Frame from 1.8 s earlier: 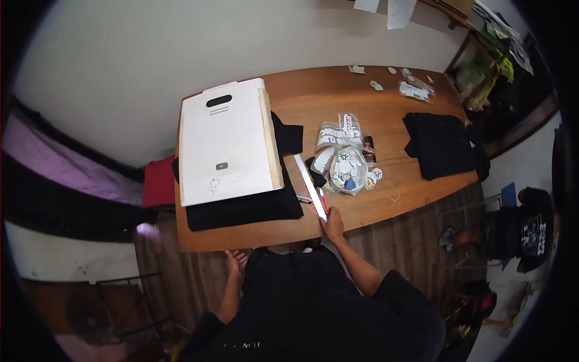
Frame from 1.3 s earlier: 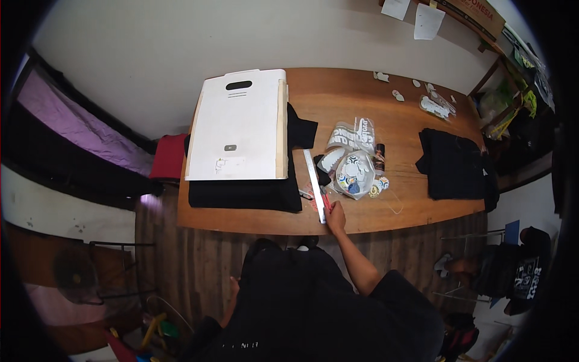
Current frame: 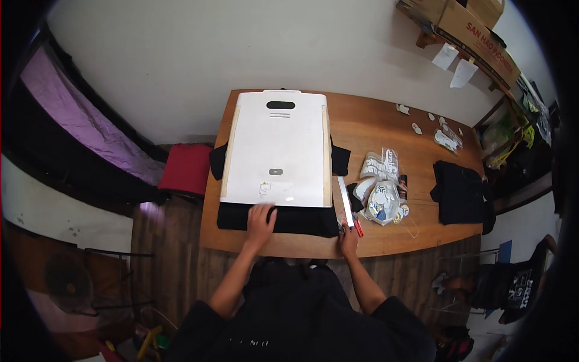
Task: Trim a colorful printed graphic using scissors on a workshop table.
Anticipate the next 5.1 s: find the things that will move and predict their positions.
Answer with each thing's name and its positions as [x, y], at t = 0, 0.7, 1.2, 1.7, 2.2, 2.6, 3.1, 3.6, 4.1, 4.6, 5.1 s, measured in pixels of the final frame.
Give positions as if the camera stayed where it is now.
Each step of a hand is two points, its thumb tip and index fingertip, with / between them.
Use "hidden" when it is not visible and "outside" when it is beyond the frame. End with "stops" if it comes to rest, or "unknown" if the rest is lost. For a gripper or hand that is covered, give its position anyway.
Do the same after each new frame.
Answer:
small black scissors (thread snips): [342, 232] [351, 241] [370, 227] [372, 226] [373, 226] [362, 229] [375, 233] [378, 229] [361, 265] [357, 270] [366, 267]
colorful TEACHER printed transfer sheet: [364, 188] [364, 188] [364, 188] [355, 185] [341, 196] [346, 205] [347, 203] [333, 221] [323, 252] [318, 229] [312, 233]
left hand: [270, 210]/[268, 202] [275, 185]/[270, 172] [304, 214]/[306, 206] [339, 194]/[342, 188] [323, 186]/[323, 185] [320, 193]/[321, 190] [324, 194]/[326, 192] [309, 216]/[309, 210] [310, 249]/[316, 230] [310, 215]/[306, 197] [317, 248]/[313, 201]
right hand: [337, 230]/[341, 221] [345, 248]/[343, 245] [364, 237]/[367, 231] [359, 236]/[366, 225] [353, 235]/[362, 228] [345, 240]/[353, 234] [356, 231]/[354, 233] [353, 213]/[354, 199] [327, 241]/[343, 209] [328, 254]/[328, 246] [332, 253]/[333, 251]

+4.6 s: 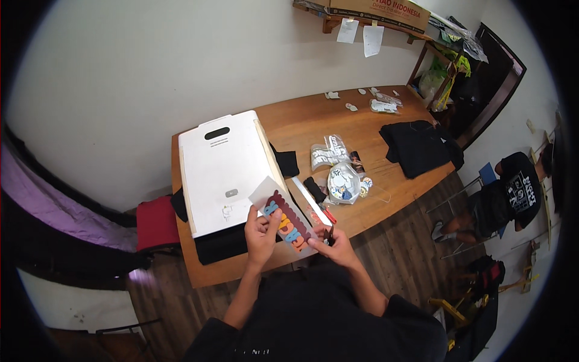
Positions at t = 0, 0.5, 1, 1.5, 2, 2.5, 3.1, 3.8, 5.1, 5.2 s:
small black scissors (thread snips): [329, 236] [330, 235] [327, 230] [328, 232] [341, 230] [360, 209] [377, 191] [355, 193] [350, 194] [349, 194]
colorful TEACHER printed transfer sheet: [285, 220] [280, 225] [271, 224] [264, 232] [286, 221] [325, 206] [354, 182] [334, 178] [326, 161] [326, 161]
left hand: [274, 212]/[266, 199] [293, 239]/[274, 200] [294, 239]/[267, 201] [292, 240]/[259, 207] [305, 234]/[283, 210] [336, 211]/[334, 207] [368, 193]/[351, 178] [348, 196]/[329, 176] [342, 191]/[325, 162] [342, 191]/[325, 162]
right hand: [307, 242]/[305, 236] [311, 239]/[312, 238] [332, 227]/[308, 225] [309, 233]/[306, 230] [318, 236]/[318, 229] [358, 207]/[344, 200] [373, 198]/[368, 194] [355, 201]/[349, 197] [346, 201]/[343, 197] [346, 201]/[343, 197]

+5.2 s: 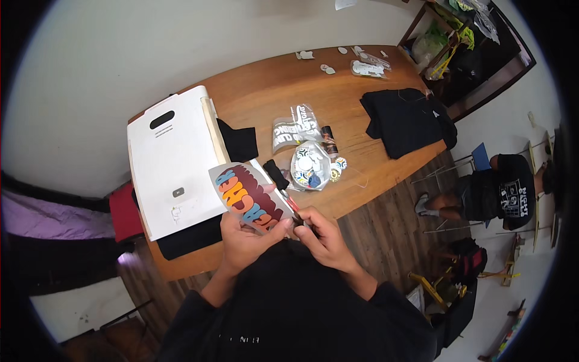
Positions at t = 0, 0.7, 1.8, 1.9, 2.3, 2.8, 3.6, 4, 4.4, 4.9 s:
colorful TEACHER printed transfer sheet: [250, 198] [251, 201] [255, 202] [255, 203] [254, 203] [261, 202] [260, 203] [259, 199] [264, 200] [263, 197]
left hand: [283, 222]/[261, 182] [282, 224]/[264, 186] [290, 231]/[274, 193] [290, 230]/[275, 194] [291, 232]/[279, 195] [293, 232]/[283, 193] [295, 235]/[288, 195] [297, 240]/[285, 193] stops
right hand: [292, 228]/[290, 220] [292, 230]/[291, 222] [294, 229]/[293, 221] [294, 229]/[294, 220] [297, 226]/[295, 221] [298, 225]/[294, 220] [297, 227]/[296, 219] [299, 224]/[296, 218] stops

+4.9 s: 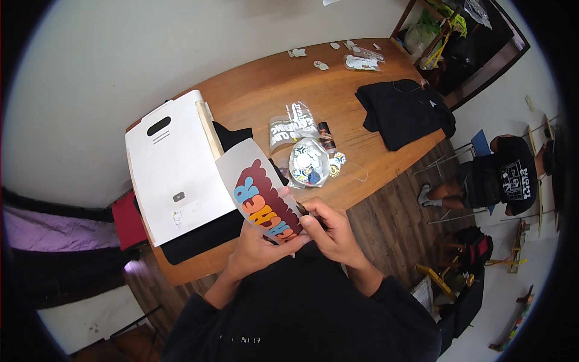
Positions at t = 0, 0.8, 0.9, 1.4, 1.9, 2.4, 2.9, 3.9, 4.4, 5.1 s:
colorful TEACHER printed transfer sheet: [261, 195] [267, 197] [268, 197] [271, 200] [273, 202] [279, 205] [275, 211] [272, 216] [275, 218] [278, 220]
left hand: [301, 239]/[284, 188] [300, 243]/[284, 190] [301, 242]/[286, 192] [308, 241]/[301, 228] [309, 244]/[303, 230] [309, 248]/[301, 235] [285, 227]/[278, 211] [289, 216]/[284, 213] [291, 217]/[285, 218] [293, 218]/[290, 210]

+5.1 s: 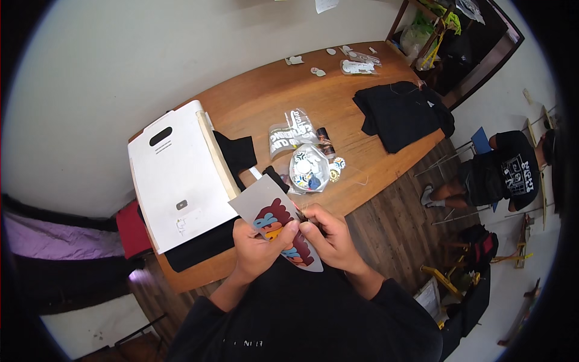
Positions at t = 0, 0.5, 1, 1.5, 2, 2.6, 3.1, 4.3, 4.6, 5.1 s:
small black scissors (thread snips): [302, 216] [300, 213] [300, 212] [300, 210] [300, 210] [302, 208] [303, 204] [307, 195] [309, 185] [314, 193]
colorful TEACHER printed transfer sheet: [276, 224] [275, 224] [278, 229] [281, 230] [284, 233] [286, 234] [291, 236] [296, 237] [300, 240] [252, 228]
left hand: [291, 221]/[288, 214] [285, 218]/[285, 219] [287, 221]/[286, 210] [290, 223]/[291, 221] [291, 226]/[292, 224] [295, 231]/[294, 229] [298, 234]/[296, 234] [302, 238]/[298, 242] [305, 239]/[301, 243] [256, 220]/[257, 233]
right hand: [297, 226]/[296, 218] [296, 223]/[295, 215] [295, 221]/[293, 213] [295, 221]/[292, 210] [295, 220]/[293, 211] [296, 218]/[294, 210] [297, 214]/[295, 208] [302, 204]/[299, 201] [306, 189]/[301, 191] [309, 175]/[301, 183]

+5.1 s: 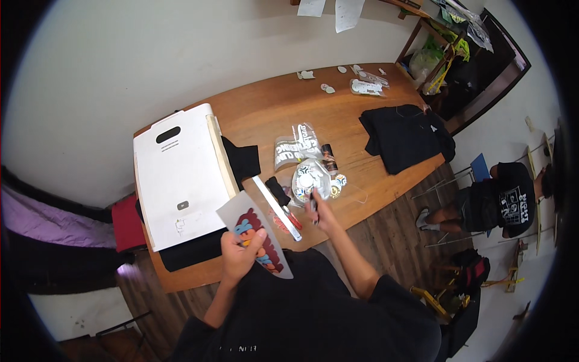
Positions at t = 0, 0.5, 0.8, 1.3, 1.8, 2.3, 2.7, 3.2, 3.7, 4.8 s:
small black scissors (thread snips): [314, 207] [328, 189] [341, 173] [321, 176] [317, 178] [323, 191] [363, 199] [378, 206] [324, 197] [311, 218]
colorful TEACHER printed transfer sheet: [254, 235] [244, 231] [247, 236] [248, 241] [264, 224] [287, 181] [299, 159] [286, 157] [268, 182] [245, 219]
left hand: [260, 229]/[259, 241] [246, 222]/[246, 231] [247, 228]/[247, 234] [249, 235]/[250, 241] [265, 224]/[269, 213] [282, 173]/[287, 175] [297, 149]/[297, 152] [285, 144]/[287, 147] [267, 177]/[270, 183] [279, 229]/[247, 188]
right hand: [311, 190]/[303, 197] [324, 173]/[311, 165] [348, 157]/[320, 146] [310, 178]/[315, 173] [312, 181]/[309, 177] [317, 197]/[313, 183] [357, 201]/[358, 191] [373, 203]/[372, 197] [306, 203]/[306, 192] [303, 224]/[294, 215]

